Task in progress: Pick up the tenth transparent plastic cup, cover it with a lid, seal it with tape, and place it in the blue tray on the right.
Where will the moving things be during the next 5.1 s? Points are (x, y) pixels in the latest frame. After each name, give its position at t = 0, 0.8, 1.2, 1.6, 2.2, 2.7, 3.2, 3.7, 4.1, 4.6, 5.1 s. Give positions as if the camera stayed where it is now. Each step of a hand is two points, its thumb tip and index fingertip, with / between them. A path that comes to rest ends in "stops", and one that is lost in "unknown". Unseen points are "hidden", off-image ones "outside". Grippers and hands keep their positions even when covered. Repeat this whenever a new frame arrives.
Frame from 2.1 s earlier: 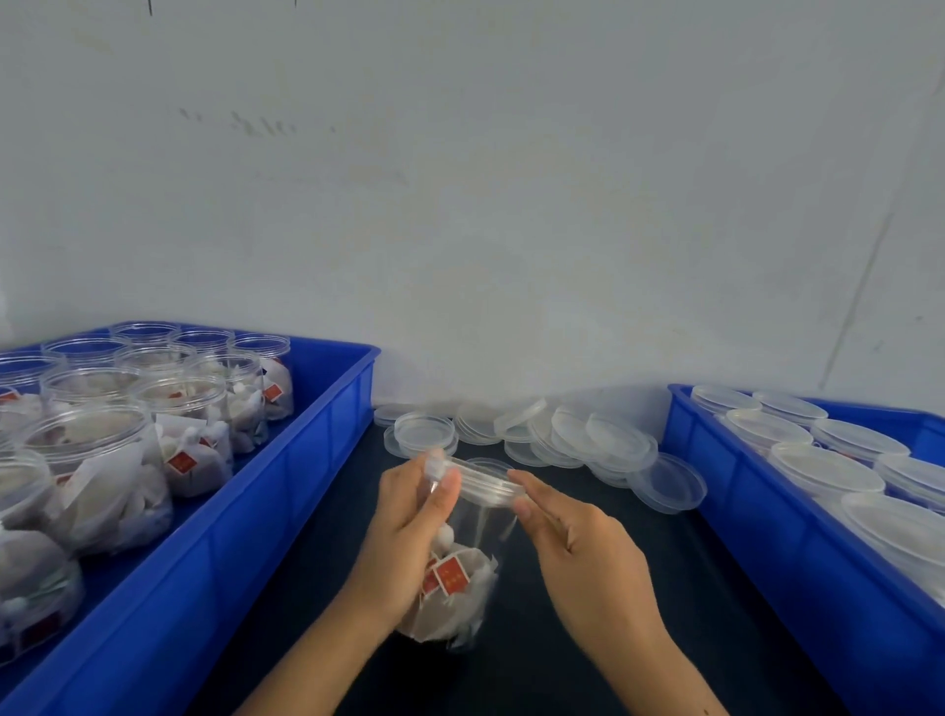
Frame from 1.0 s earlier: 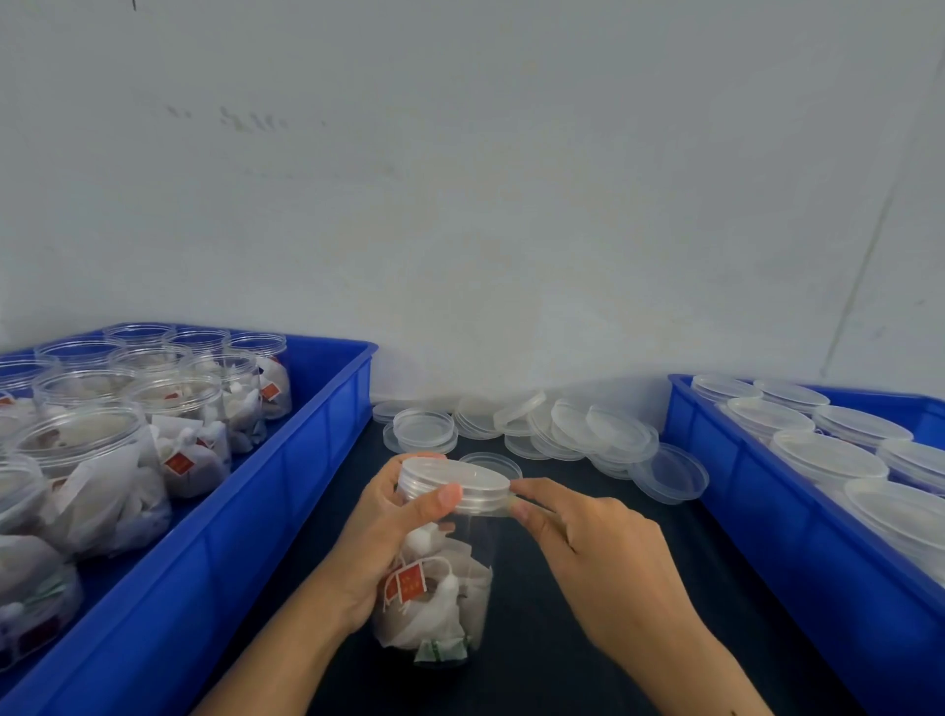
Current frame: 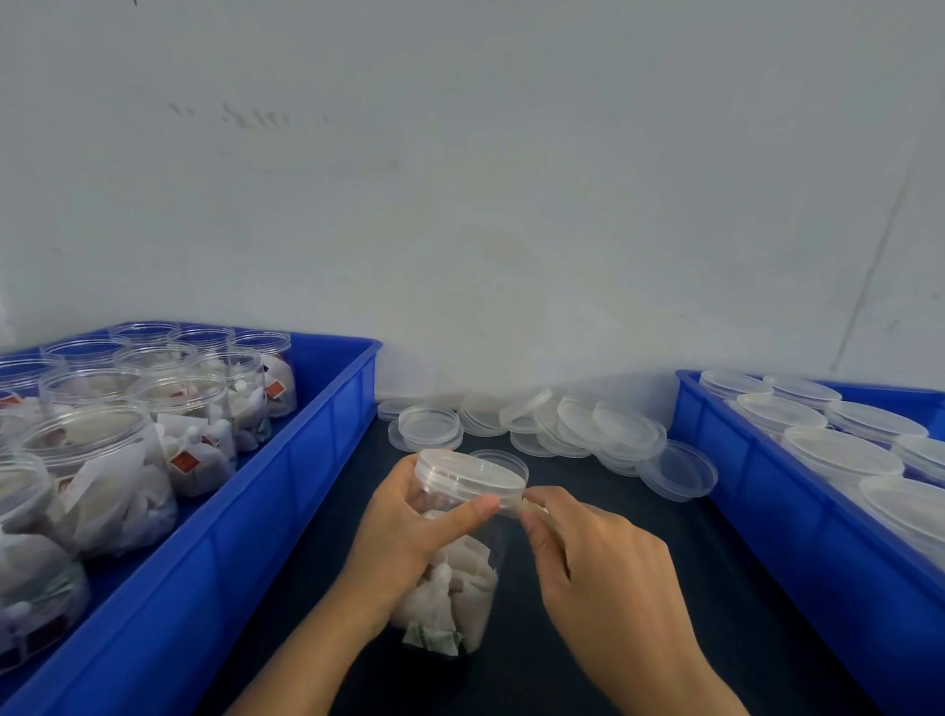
clear plastic cup of tea bags with lid: (455, 555) (447, 558) (455, 558) (462, 540) (447, 552) (460, 573) (465, 574) (466, 548) (461, 537) (460, 519) (460, 520)
roll of clear tape: (543, 520) (540, 515) (548, 515) (637, 590) (539, 519) (559, 519) (567, 524) (560, 524) (555, 529) (549, 535) (547, 528)
left hand: (501, 514)/(470, 467) (471, 525)/(466, 465) (481, 522)/(460, 465) (513, 515)/(467, 432) (483, 506)/(453, 448) (476, 527)/(476, 480) (495, 498)/(475, 467) (538, 527)/(470, 438) (548, 546)/(473, 435) (547, 560)/(483, 433) (539, 555)/(479, 432)
right hand: (523, 498)/(512, 482) (520, 492)/(508, 440) (522, 487)/(512, 440) (507, 547)/(524, 563) (494, 504)/(515, 495) (524, 501)/(513, 464) (527, 499)/(522, 488) (529, 498)/(544, 509) (530, 515)/(547, 566) (531, 541)/(548, 565) (530, 549)/(547, 559)

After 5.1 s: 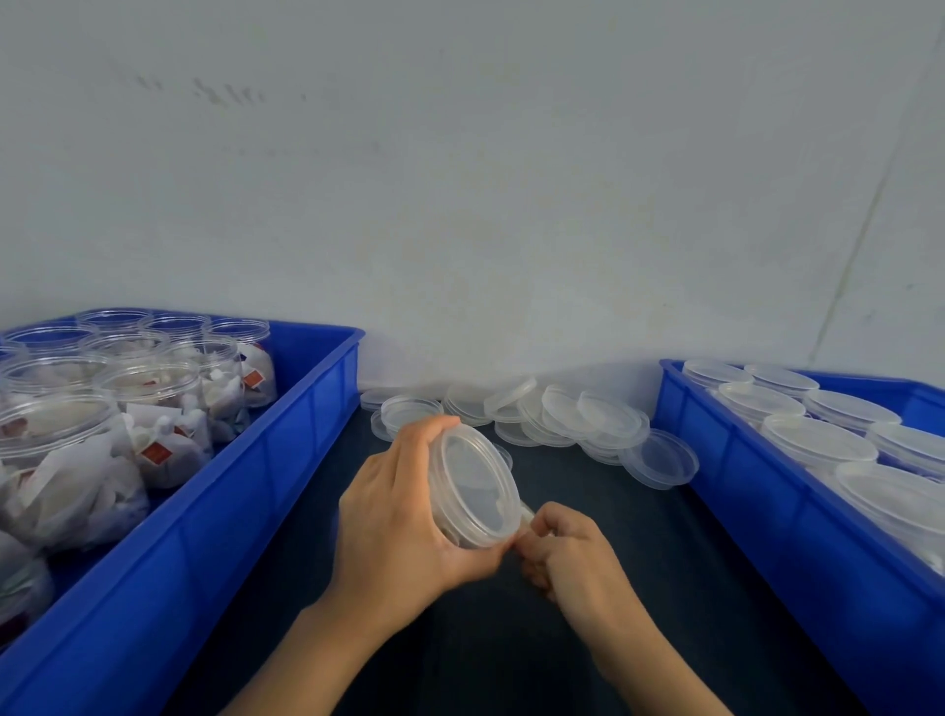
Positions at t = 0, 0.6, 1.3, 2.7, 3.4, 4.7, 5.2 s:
clear plastic cup of tea bags with lid: (440, 509) (447, 504) (496, 528) (465, 536) (592, 480) outside hidden
roll of clear tape: (529, 517) (530, 508) (571, 500) (560, 549) stops
left hand: (519, 544)/(460, 420) (517, 554)/(468, 427) (564, 551)/(494, 421) (510, 549)/(461, 450) (672, 473)/(587, 368) outside unknown
right hand: (512, 538)/(529, 548) (513, 533)/(533, 538) (549, 515)/(556, 541) (501, 499)/(482, 461) (665, 423)/(632, 413) outside unknown

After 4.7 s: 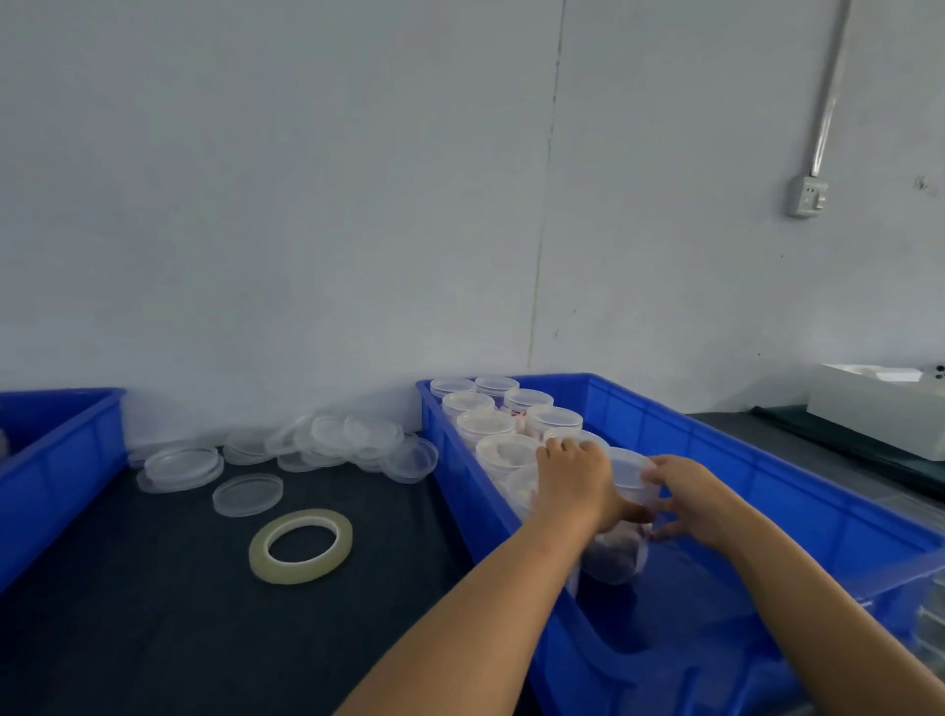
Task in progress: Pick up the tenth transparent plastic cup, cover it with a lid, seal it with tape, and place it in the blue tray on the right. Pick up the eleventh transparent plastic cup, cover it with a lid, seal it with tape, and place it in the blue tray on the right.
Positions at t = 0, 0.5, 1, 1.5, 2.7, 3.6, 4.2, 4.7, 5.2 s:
clear plastic cup of tea bags: hidden outside outside outside (139, 482) (197, 515) (210, 520) (238, 532) (241, 551)
translucent round plastic lid: (247, 495) (247, 495) (247, 495) (247, 495) hidden (256, 493) (261, 495) (300, 522) (302, 506)

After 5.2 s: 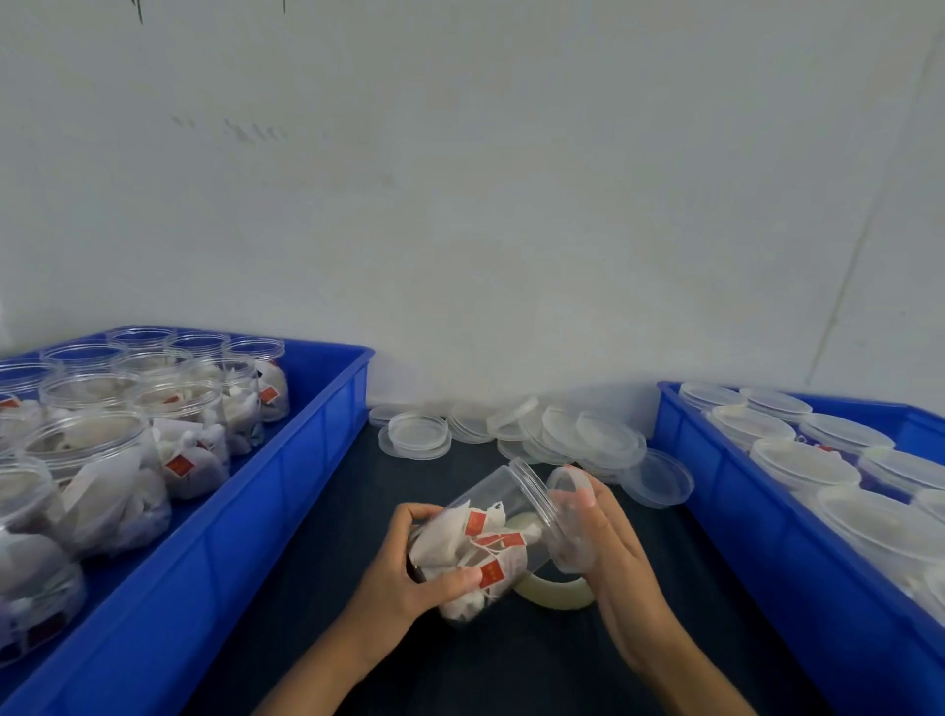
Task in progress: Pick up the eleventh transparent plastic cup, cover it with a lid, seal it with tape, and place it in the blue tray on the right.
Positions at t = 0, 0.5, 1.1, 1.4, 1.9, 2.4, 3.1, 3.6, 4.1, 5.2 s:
clear plastic cup of tea bags: (480, 542) (470, 541) (465, 562) (478, 541) (465, 531) (478, 542) (423, 504) stops
roll of clear tape: (558, 579) (558, 579) (558, 579) (558, 579) (558, 579) (558, 579) (532, 558) (536, 533) (519, 549) (515, 567)
translucent round plastic lid: (569, 520) (540, 502) (542, 517) (546, 502) (534, 498) (546, 509) (422, 438) (420, 461) stops
left hand: (483, 590)/(453, 515) (453, 536)/(437, 483) (436, 506)/(492, 584) (460, 508)/(497, 528) (455, 511)/(469, 504) (462, 534)/(471, 504) (461, 542)/(406, 512) (461, 558)/(394, 508) (492, 565)/(497, 530) (469, 564)/(480, 560)
right hand: (567, 495)/(548, 475) (539, 489)/(523, 454) (522, 512)/(506, 454) (538, 498)/(518, 440) (511, 515)/(509, 451) (550, 490)/(514, 464) (510, 563)/(524, 503) (528, 533)/(528, 552) (488, 564)/(502, 600) (477, 589)/(482, 614)

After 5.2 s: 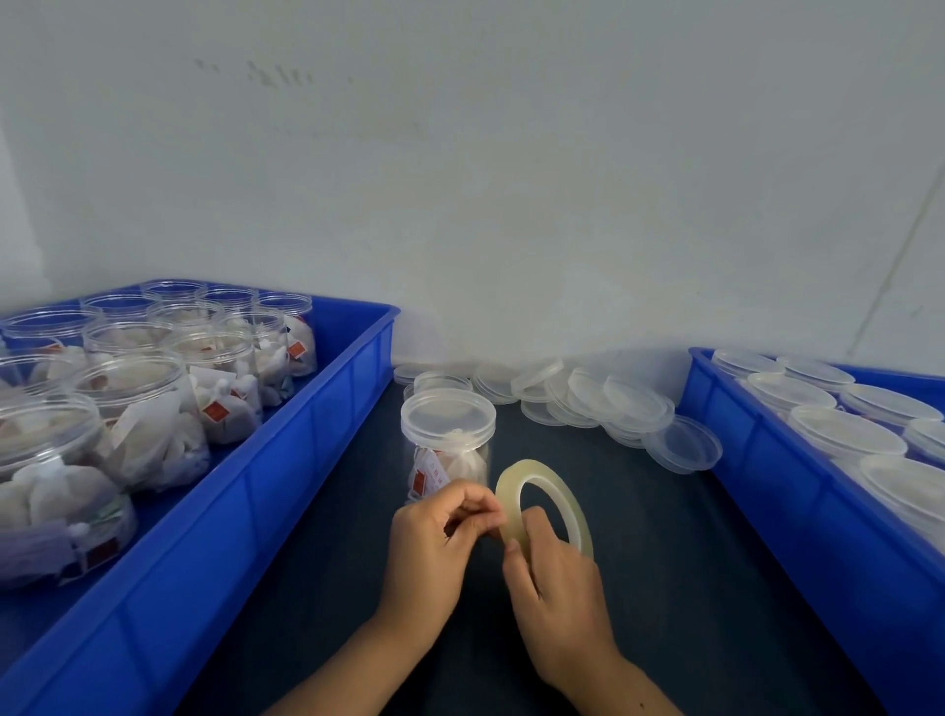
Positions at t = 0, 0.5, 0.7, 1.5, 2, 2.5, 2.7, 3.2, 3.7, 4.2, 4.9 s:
clear plastic cup of tea bags: (447, 455) (447, 455) (447, 455) (447, 455) (447, 465) (499, 504) (504, 505) (511, 508) (503, 512) (497, 514) (492, 517)
roll of clear tape: (543, 517) (547, 519) (543, 520) (542, 498) (537, 486) (585, 505) (589, 513) (591, 521) (581, 528) (570, 535) (572, 537)
translucent round plastic lid: (447, 416) (447, 416) (447, 416) (447, 416) (449, 415) (517, 437) (523, 438) (529, 442) (518, 446) (508, 453) (508, 447)
left hand: (496, 514)/(508, 510) (503, 512)/(506, 501) (499, 516)/(503, 513) (501, 503)/(508, 482) (485, 486)/(417, 405) (534, 506)/(473, 385) (544, 513)/(483, 388) (555, 525)/(492, 390) (561, 507)/(494, 415) (564, 533)/(504, 425) (564, 537)/(498, 422)
right hand: (503, 538)/(508, 560) (508, 532)/(511, 555) (503, 536)/(506, 559) (522, 506)/(498, 519) (528, 480)/(547, 518) (559, 463)/(566, 497) (556, 463)/(573, 504) (553, 461)/(570, 505) (546, 471)/(553, 504) (553, 500)/(548, 514) (536, 482)/(555, 512)

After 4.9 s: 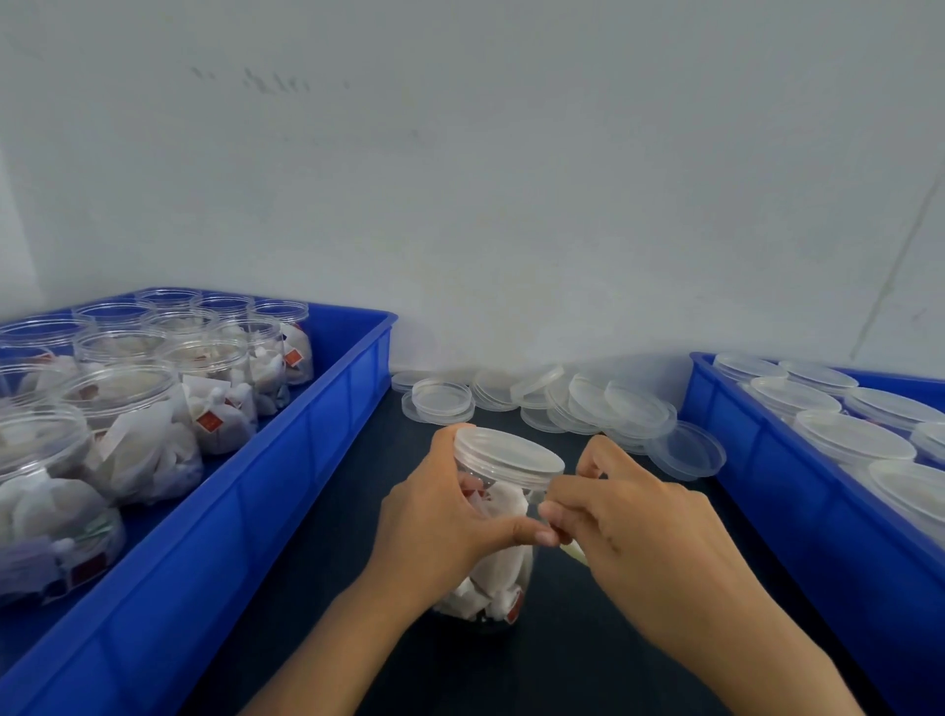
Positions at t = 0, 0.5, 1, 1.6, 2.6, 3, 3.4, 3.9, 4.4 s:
clear plastic cup of tea bags: (493, 528) (498, 532) (501, 531) (495, 524) (473, 519) (466, 529) (474, 538) (491, 521) (461, 520)
roll of clear tape: (577, 549) (580, 550) (592, 566) (607, 584) (596, 578) (573, 481) (582, 489) (572, 506) (562, 524)
translucent round plastic lid: (509, 456) (517, 461) (519, 461) (518, 470) (488, 455) (485, 454) (498, 460) (509, 454) (482, 448)
left hand: (569, 550)/(499, 429) (580, 561)/(507, 432) (583, 562)/(516, 444) (574, 567)/(502, 423) (531, 500)/(474, 428) (518, 488)/(471, 434) (509, 489)/(466, 435) (527, 474)/(478, 398) (525, 487)/(471, 424)
right hand: (538, 492)/(559, 523) (537, 487)/(547, 507) (537, 481)/(559, 516) (539, 521)/(555, 497) (539, 509)/(576, 578) (548, 476)/(592, 519) (545, 479)/(540, 433) (539, 478)/(537, 423) (540, 487)/(542, 442)

